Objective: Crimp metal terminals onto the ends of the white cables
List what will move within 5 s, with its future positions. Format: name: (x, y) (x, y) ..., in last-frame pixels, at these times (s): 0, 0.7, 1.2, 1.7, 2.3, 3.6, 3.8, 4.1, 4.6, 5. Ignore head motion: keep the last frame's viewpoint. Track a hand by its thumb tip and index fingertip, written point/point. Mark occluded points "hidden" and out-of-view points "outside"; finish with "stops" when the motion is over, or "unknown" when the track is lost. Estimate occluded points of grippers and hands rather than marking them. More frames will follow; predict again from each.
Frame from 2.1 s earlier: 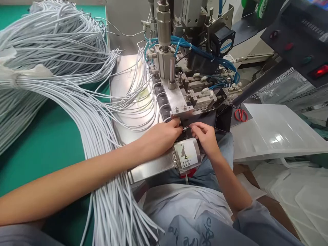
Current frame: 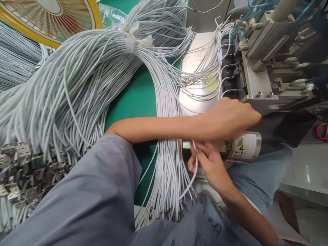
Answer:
white cable: (196, 164) (270, 143) (260, 137) (259, 132) (253, 129) (242, 119) (239, 120) (238, 119) (240, 119) (241, 117)
left hand: (247, 126)/(241, 129) (274, 146)/(269, 152) (263, 139)/(263, 144) (256, 131)/(241, 135) (257, 130)/(251, 137) (241, 119)/(242, 123) (233, 119)/(243, 120) (226, 120)/(241, 120) (235, 118)/(243, 118) (236, 118)/(244, 117)
right hand: (192, 151)/(193, 153) (285, 144)/(277, 141) (272, 137)/(265, 138) (267, 132)/(263, 143) (269, 128)/(275, 120) (259, 119)/(253, 121) (255, 119)/(250, 121) (249, 119)/(247, 122) (248, 118)/(244, 120) (248, 116)/(245, 119)

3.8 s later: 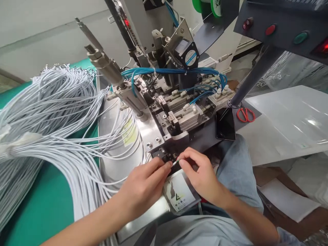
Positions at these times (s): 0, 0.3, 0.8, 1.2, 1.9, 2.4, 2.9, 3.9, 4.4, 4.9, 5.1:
white cable: (174, 163) (175, 160) (178, 158) (178, 155) (178, 155) (180, 155) (171, 159) (158, 148) stops
white cable: hidden hidden hidden hidden hidden hidden hidden (143, 243) (192, 217) (171, 182) (171, 180)
left hand: (163, 173)/(173, 167) (160, 175)/(173, 166) (164, 171)/(174, 162) (166, 169)/(175, 159) (166, 168)/(173, 162) (167, 167)/(173, 162) (156, 172)/(158, 178) (180, 205)/(174, 198) (192, 225)/(192, 187) (170, 193)/(175, 191) (170, 192)/(176, 188)
right hand: (181, 160)/(178, 165) (180, 160)/(178, 165) (180, 157)/(179, 160) (179, 155)/(179, 159) (176, 157)/(180, 160) (175, 154)/(182, 159) (185, 152)/(191, 161) outside/(143, 238) (180, 238)/(183, 233) (171, 185)/(171, 174) (167, 183)/(170, 173)

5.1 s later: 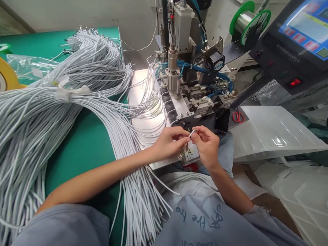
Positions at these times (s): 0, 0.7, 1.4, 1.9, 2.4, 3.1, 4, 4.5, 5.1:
white cable: (192, 134) (189, 136) (188, 136) (189, 136) (189, 134) (189, 128) (188, 129) (184, 131) (173, 122)
left hand: (191, 139)/(193, 139) (189, 138)/(194, 140) (187, 138)/(192, 141) (188, 137)/(191, 140) (186, 136)/(187, 139) (179, 134)/(187, 130) (180, 134)/(186, 131) (173, 137)/(172, 140) (193, 145)/(188, 147)
right hand: (190, 134)/(191, 131) (191, 133)/(191, 133) (192, 134)/(190, 139) (192, 133)/(188, 138) (191, 130)/(190, 138) (190, 128)/(191, 131) (189, 127)/(191, 129) (194, 127)/(197, 132) (182, 168)/(182, 172)

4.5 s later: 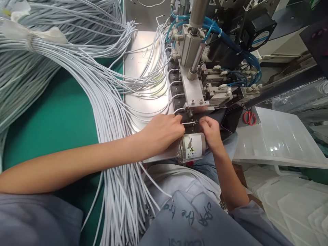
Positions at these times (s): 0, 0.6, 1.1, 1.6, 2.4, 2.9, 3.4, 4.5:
white cable: (189, 123) (178, 110) stops
white cable: hidden (192, 165) (206, 135) (202, 133) (197, 132) (198, 131) (196, 127) (196, 126)
left hand: (174, 128)/(172, 132) (199, 145)/(191, 144) (195, 136)/(201, 140) (198, 137)/(203, 138) (195, 135)/(200, 140) (195, 135)/(199, 139) (187, 127)/(188, 128) (193, 131)/(195, 137)
right hand: (202, 121)/(203, 128) (179, 169)/(178, 173) (207, 136)/(199, 133) (206, 135)/(200, 131) (203, 129)/(196, 132) (201, 128)/(198, 134) (200, 127)/(198, 137) (204, 125)/(202, 123)

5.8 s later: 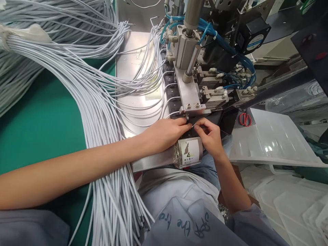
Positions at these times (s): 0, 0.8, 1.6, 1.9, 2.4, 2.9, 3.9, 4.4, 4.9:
white cable: (193, 126) (192, 125) (185, 126) (178, 113) (176, 113) stops
white cable: hidden hidden hidden hidden (143, 179) (197, 140) (197, 135) (196, 132) (194, 129)
left hand: (181, 131)/(187, 129) (181, 131)/(189, 127) (167, 132)/(168, 137) (166, 123)/(169, 123) (179, 132)/(177, 136) (195, 142)/(198, 145) (195, 137)/(196, 143) (191, 135)/(193, 140) (187, 130)/(184, 134)
right hand: (195, 125)/(195, 129) (193, 125)/(194, 129) (194, 120)/(197, 129) (194, 153)/(189, 157) (143, 188)/(143, 191) (196, 143)/(195, 144) (200, 132)/(193, 135) (200, 129)/(193, 134) (197, 128)/(198, 141)

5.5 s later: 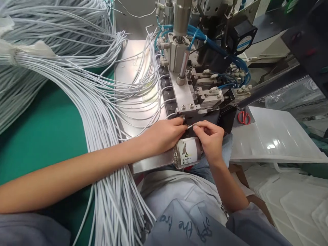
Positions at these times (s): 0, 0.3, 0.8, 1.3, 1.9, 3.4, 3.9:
white cable: (190, 127) (190, 125) (190, 124) (188, 127) (175, 118) (171, 117) (171, 117)
left hand: (185, 132)/(184, 134) (183, 131)/(184, 131) (180, 132)/(185, 128) (178, 132)/(183, 129) (162, 126)/(167, 126) (193, 145)/(195, 150) (190, 149)/(188, 152)
right hand: (194, 126)/(192, 129) (192, 126)/(192, 129) (191, 126)/(191, 129) (189, 124)/(192, 128) (195, 147)/(190, 153) (198, 142)/(193, 139) (195, 142)/(189, 143)

